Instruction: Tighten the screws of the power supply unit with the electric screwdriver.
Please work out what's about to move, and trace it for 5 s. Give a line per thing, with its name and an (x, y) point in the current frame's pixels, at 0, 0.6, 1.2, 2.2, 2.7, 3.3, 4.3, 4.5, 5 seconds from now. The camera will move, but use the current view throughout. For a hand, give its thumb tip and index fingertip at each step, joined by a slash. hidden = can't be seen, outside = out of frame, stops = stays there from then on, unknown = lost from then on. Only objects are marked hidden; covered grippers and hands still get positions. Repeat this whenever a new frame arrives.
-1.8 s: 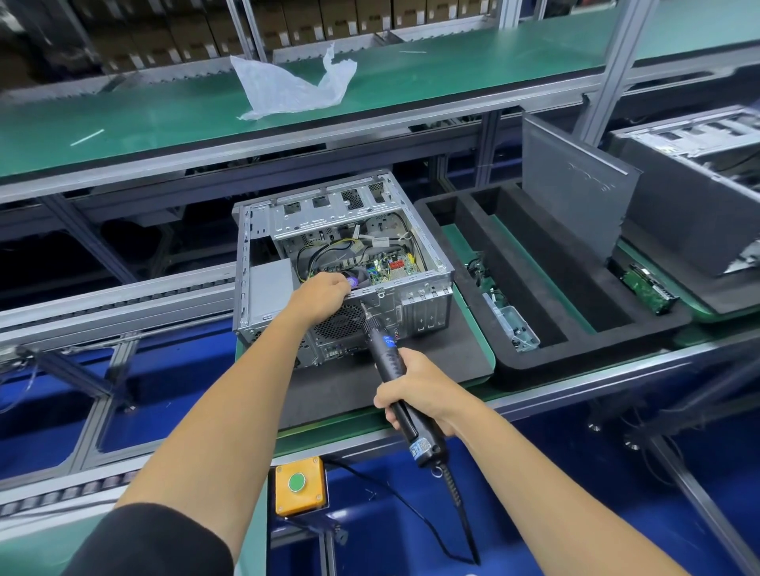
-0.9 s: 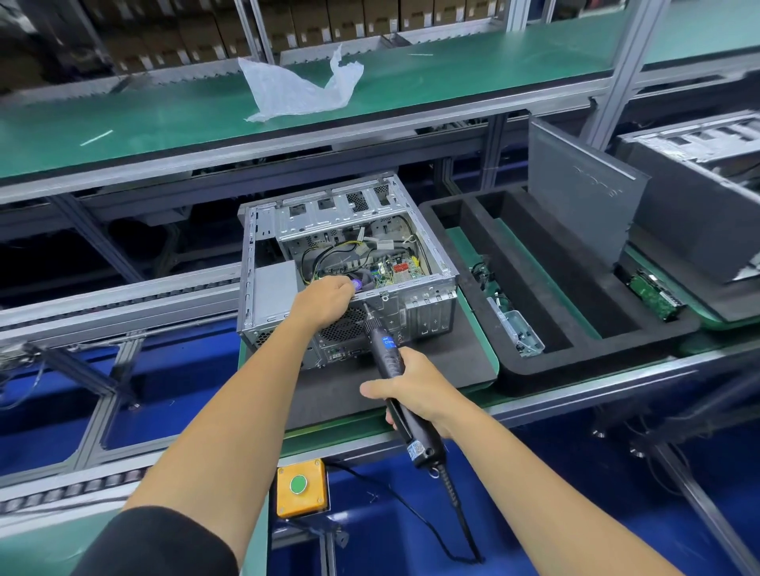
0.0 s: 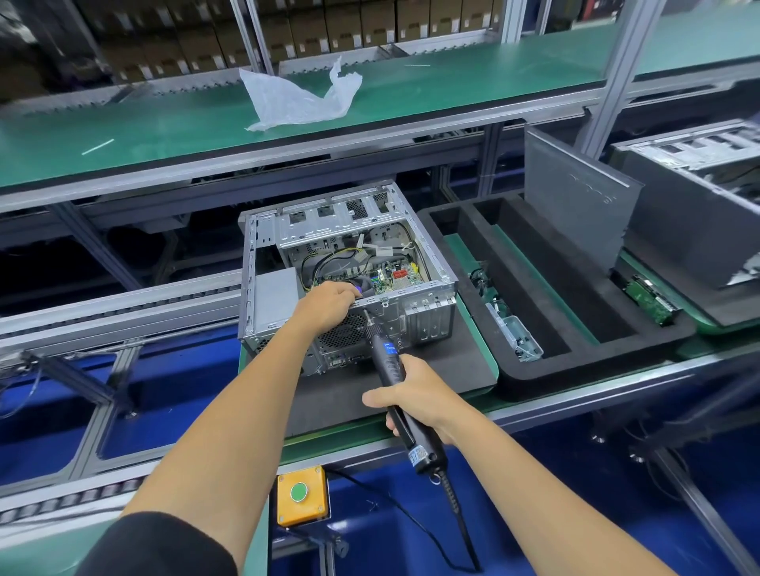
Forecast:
black electric screwdriver: (401, 398) (427, 340) (439, 303) (557, 296) stops
left hand: (346, 292)/(363, 295) (371, 315)/(365, 301) (394, 239)/(390, 254) (515, 313)/(513, 317) (521, 329)/(517, 329) (516, 330)/(515, 333) (516, 327)/(519, 332) (518, 326)/(520, 332) (510, 319)/(512, 319)
right hand: (364, 398)/(380, 376) (397, 344)/(404, 327) (410, 301)/(416, 287) (544, 296)/(545, 289) (540, 301)/(547, 293) (546, 301)/(552, 292) stops

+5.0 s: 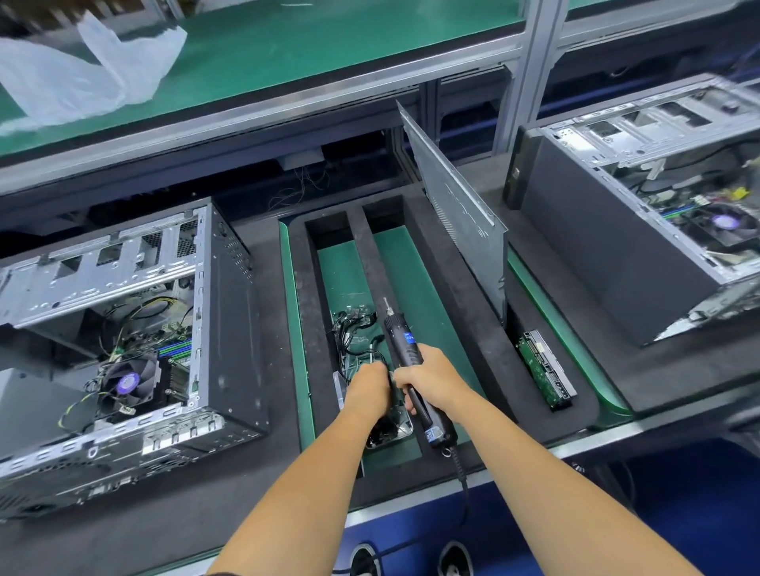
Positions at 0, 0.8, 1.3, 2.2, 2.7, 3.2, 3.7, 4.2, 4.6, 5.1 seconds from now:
black electric screwdriver: (418, 379) (311, 351) (24, 487) outside outside outside outside outside outside (95, 552)
left hand: (375, 386)/(380, 383) (266, 242)/(263, 248) outside outside outside outside/(2, 468) outside/(5, 466) outside/(19, 454) outside (58, 360)/(40, 408)
right hand: (399, 383)/(406, 367) (283, 365)/(296, 341) outside/(14, 451) outside outside outside outside outside outside (37, 559)/(84, 482)

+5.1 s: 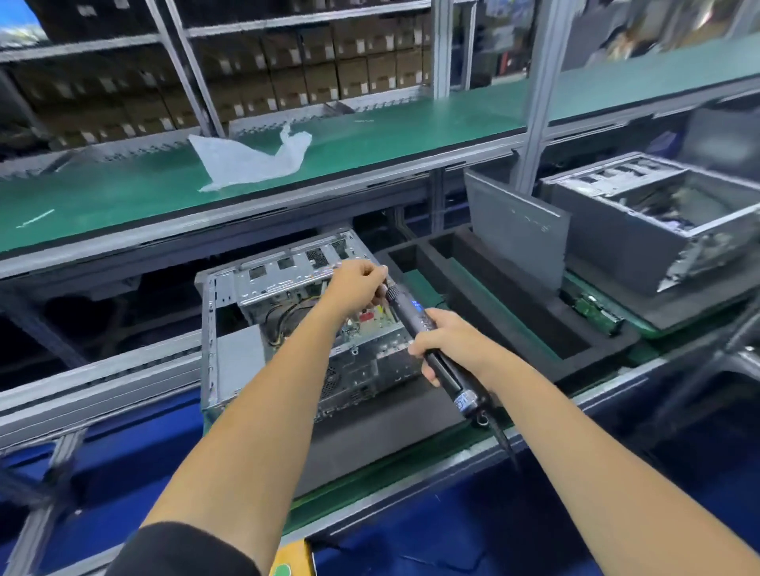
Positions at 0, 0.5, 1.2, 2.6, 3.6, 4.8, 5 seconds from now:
black electric screwdriver: (435, 349) (540, 323) (523, 327) (508, 284) (375, 385) (392, 470) (395, 469)
left hand: (381, 267)/(379, 288) (490, 318)/(493, 322) (488, 344)/(491, 346) (450, 235)/(460, 235) (319, 296)/(336, 311) (327, 335)/(321, 357) (326, 336)/(321, 357)
right hand: (410, 350)/(414, 321) (521, 321)/(524, 311) (509, 328)/(508, 318) (493, 283)/(483, 271) (343, 390)/(346, 363) (372, 483)/(370, 454) (376, 482)/(374, 454)

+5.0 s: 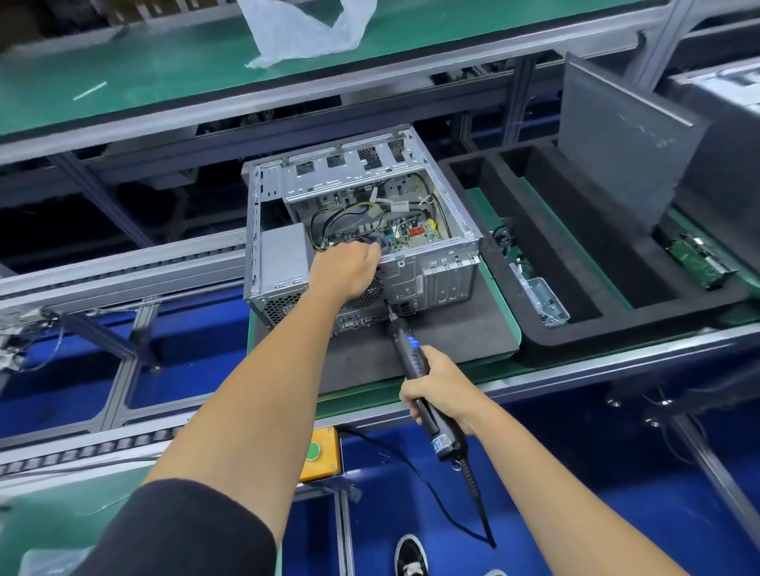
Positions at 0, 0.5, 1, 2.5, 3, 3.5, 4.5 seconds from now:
black electric screwdriver: (423, 387) (418, 385) (418, 381) (609, 255) (584, 256) (583, 264) (589, 264)
left hand: (368, 244)/(359, 266) (365, 245)/(357, 266) (368, 245)/(359, 269) (534, 254)/(541, 255) (529, 274)/(528, 280) (529, 283)/(529, 284) (531, 285)/(534, 287)
right hand: (402, 396)/(403, 370) (396, 393)/(400, 368) (383, 385)/(399, 364) (589, 252)/(601, 238) (567, 257)/(575, 245) (569, 262)/(570, 253) (573, 260)/(574, 254)

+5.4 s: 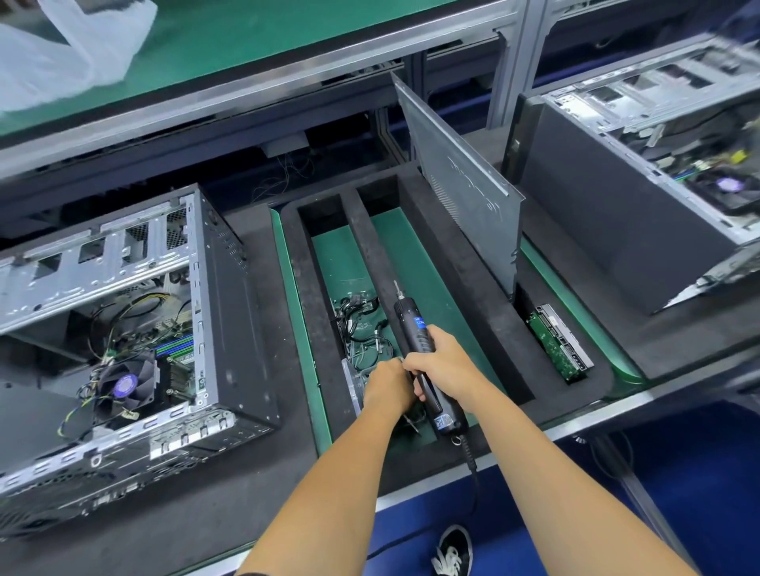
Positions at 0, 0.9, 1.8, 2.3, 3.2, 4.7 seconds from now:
black electric screwdriver: (427, 366) (283, 373) outside outside outside outside
left hand: (400, 380)/(404, 381) (238, 244)/(224, 239) outside outside outside outside
right hand: (406, 364)/(414, 350) (237, 376)/(256, 339) outside outside outside outside

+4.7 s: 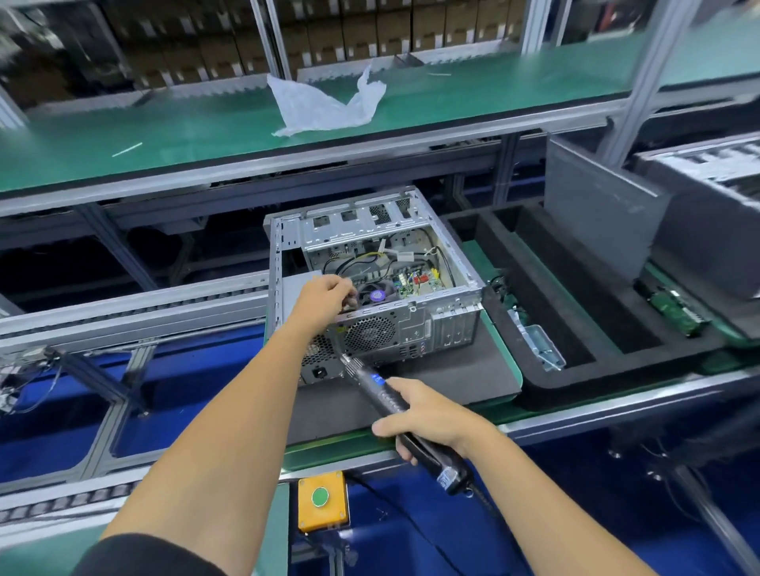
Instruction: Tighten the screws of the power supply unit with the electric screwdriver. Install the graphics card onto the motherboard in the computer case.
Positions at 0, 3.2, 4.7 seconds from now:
black electric screwdriver: (406, 423) (661, 323) (435, 217)
hard drive with green circuit board: (677, 311) (755, 251) (397, 223)
left hand: (349, 279)/(357, 299) (742, 231)/(755, 228) (394, 219)/(399, 228)
right hand: (372, 427)/(371, 397) (640, 308)/(633, 306) (414, 218)/(420, 208)

